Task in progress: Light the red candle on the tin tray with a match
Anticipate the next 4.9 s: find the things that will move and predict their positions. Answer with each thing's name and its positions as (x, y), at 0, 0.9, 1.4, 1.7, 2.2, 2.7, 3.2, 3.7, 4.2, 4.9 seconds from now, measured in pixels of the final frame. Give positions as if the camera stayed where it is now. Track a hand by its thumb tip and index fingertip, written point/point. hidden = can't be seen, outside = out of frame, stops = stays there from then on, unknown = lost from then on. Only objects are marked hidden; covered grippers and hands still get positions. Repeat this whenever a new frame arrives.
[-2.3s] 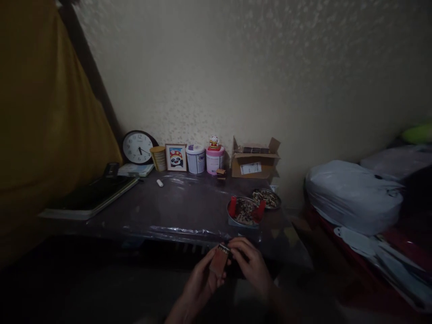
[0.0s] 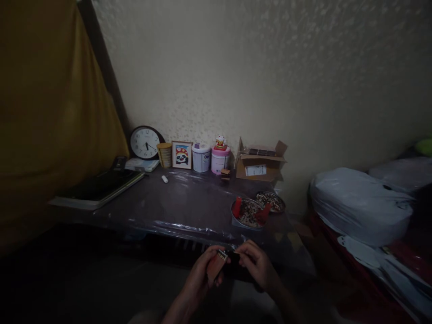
small brown matchbox: (217, 265) (211, 259) (213, 257) (218, 253) (226, 256) (223, 254) (222, 247) stops
wooden matchstick: (236, 252) (229, 251) (227, 250) (226, 249) (236, 248) (242, 241) (233, 241) (229, 242) (228, 244) (233, 247)
left hand: (216, 250)/(223, 249) (211, 247)/(215, 249) (215, 244)/(217, 248) (217, 247)/(220, 243) (228, 268)/(229, 242) (224, 262)/(226, 242) (221, 255)/(222, 238) (220, 251)/(222, 236) (217, 248)/(220, 236) (217, 245)/(220, 237)
right hand: (239, 252)/(237, 256) (227, 254)/(228, 249) (223, 259)/(219, 259) (230, 250)/(228, 252) (239, 245)/(237, 246) (245, 239)/(243, 242) (237, 247)/(235, 247) (237, 249)/(232, 245) (233, 248)/(230, 245) (239, 250)/(234, 247)

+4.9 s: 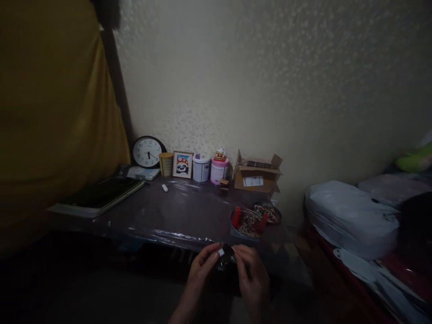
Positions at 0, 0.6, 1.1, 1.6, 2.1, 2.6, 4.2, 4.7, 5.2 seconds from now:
small brown matchbox: (220, 253) (217, 252) (212, 249) stops
wooden matchstick: (233, 255) (235, 243) (244, 239) (245, 239) (245, 240) (245, 236) (243, 209) stops
left hand: (217, 253)/(219, 246) (216, 252)/(218, 245) (210, 249)/(212, 245) (211, 250)/(212, 247) (211, 249)/(213, 246) stops
right hand: (238, 258)/(233, 255) (242, 248)/(239, 246) (251, 242)/(247, 243) (252, 244)/(247, 247) (249, 243)/(245, 244) (248, 240)/(246, 240) (247, 210)/(247, 211) stops

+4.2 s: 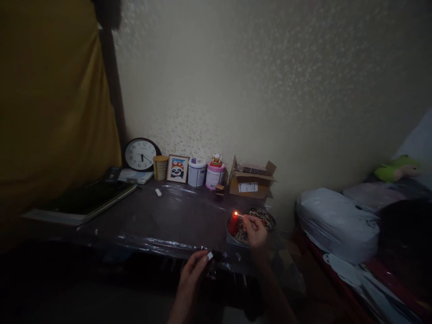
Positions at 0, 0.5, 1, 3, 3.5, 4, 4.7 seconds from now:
small brown matchbox: (209, 257) (209, 256) (208, 257) (212, 259) (219, 271) (220, 276) (219, 276)
left hand: (207, 256)/(209, 254) (208, 256)/(209, 255) (207, 256)/(210, 255) (210, 257)/(212, 257) (218, 273)/(218, 269) (223, 280)/(223, 274) (224, 282)/(224, 267)
right hand: (244, 217)/(244, 218) (244, 217)/(243, 218) (244, 217)/(243, 218) (273, 212)/(273, 214) (226, 273)/(223, 268) (225, 278)/(223, 270) (225, 281)/(221, 268)

